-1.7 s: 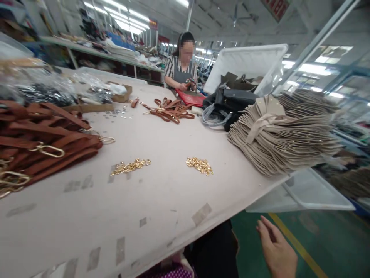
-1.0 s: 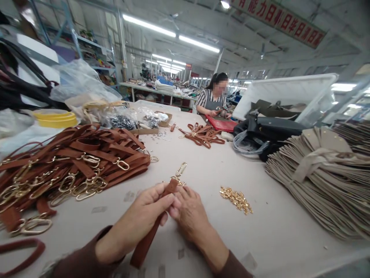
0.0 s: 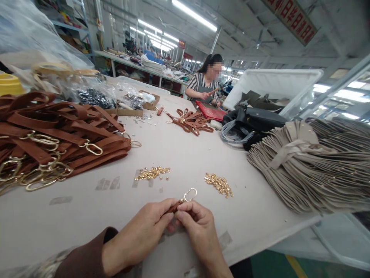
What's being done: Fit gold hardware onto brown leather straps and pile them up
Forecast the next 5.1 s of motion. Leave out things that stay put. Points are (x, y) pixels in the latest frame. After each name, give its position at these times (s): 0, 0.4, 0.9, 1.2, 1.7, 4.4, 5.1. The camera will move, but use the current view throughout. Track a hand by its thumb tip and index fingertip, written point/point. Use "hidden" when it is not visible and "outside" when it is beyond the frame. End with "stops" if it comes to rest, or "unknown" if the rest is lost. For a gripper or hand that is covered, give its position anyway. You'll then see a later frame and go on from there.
brown leather strap with gold clasp: (175, 207) (179, 207) (176, 213) (180, 214) (179, 212) hidden hidden
brown leather strap with gold clasp: hidden hidden hidden hidden hidden (44, 227) (187, 203)
left hand: (177, 214)/(184, 222) (180, 215)/(190, 208) (184, 208)/(188, 208) (187, 215)/(184, 221) (184, 216)/(187, 216) (49, 232)/(55, 217) (192, 208)/(197, 205)
right hand: (177, 212)/(179, 215) (180, 211)/(186, 213) (231, 200)/(227, 198) (227, 197)/(224, 198) (190, 218)/(184, 215) (170, 180)/(167, 184) (198, 210)/(196, 208)

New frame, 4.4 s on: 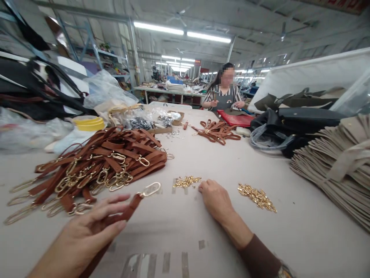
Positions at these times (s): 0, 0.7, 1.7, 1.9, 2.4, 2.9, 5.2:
brown leather strap with gold clasp: (126, 214) (220, 208) (220, 219) (221, 219) (209, 216) (212, 221) hidden
left hand: (130, 217)/(129, 209) (226, 213)/(231, 212) (221, 225)/(230, 217) (219, 226)/(226, 213) (214, 210)/(217, 213) (221, 217)/(220, 222) unknown
right hand: (200, 188)/(198, 191) (233, 215)/(230, 215) (224, 219)/(230, 223) (223, 219)/(228, 224) (275, 210)/(270, 206) (271, 206)/(269, 208) unknown

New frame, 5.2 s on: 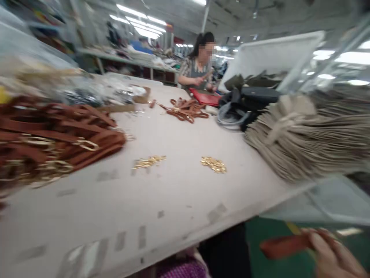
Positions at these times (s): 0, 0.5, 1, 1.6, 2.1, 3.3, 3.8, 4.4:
brown leather strap with gold clasp: hidden hidden hidden (153, 179) (164, 181) (164, 191) (172, 194) (172, 190)

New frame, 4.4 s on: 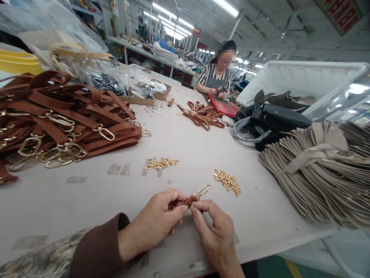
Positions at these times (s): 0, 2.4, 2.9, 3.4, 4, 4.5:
brown leather strap with gold clasp: hidden hidden (155, 114) (167, 140) (185, 167) (190, 172)
right hand: (195, 210)/(191, 208) outside (176, 198)/(171, 185) (165, 184)/(160, 178) (196, 202)/(192, 206) (195, 221)/(192, 205)

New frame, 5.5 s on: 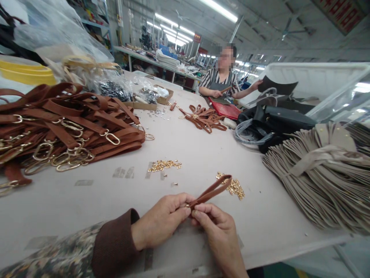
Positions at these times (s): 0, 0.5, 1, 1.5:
brown leather strap with gold clasp: (207, 195) (210, 197) (207, 184) (207, 186)
left hand: (195, 211)/(204, 216) (200, 213)/(211, 213) (193, 195)/(197, 188) (195, 200)/(198, 195)
right hand: (196, 211)/(194, 211) (199, 211)/(202, 213) (231, 199)/(229, 194) (235, 194)/(232, 196)

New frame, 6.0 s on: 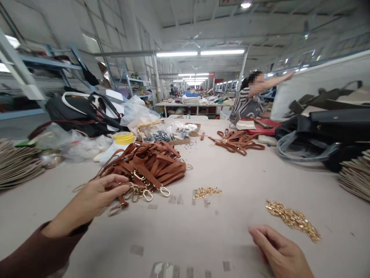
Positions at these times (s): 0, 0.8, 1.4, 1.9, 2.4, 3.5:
brown leather strap with gold clasp: hidden (243, 237) (243, 241) (236, 237) (229, 235) (209, 218)
left hand: (130, 186)/(129, 182) (247, 248)/(262, 254) (249, 250)/(263, 254) (242, 237)/(247, 231) (245, 234)/(244, 226) (222, 203)/(220, 203)
right hand: (249, 229)/(250, 239) (251, 243)/(248, 244) (246, 244)/(253, 251) (299, 230)/(288, 223) (292, 220)/(285, 219) (237, 194)/(232, 193)

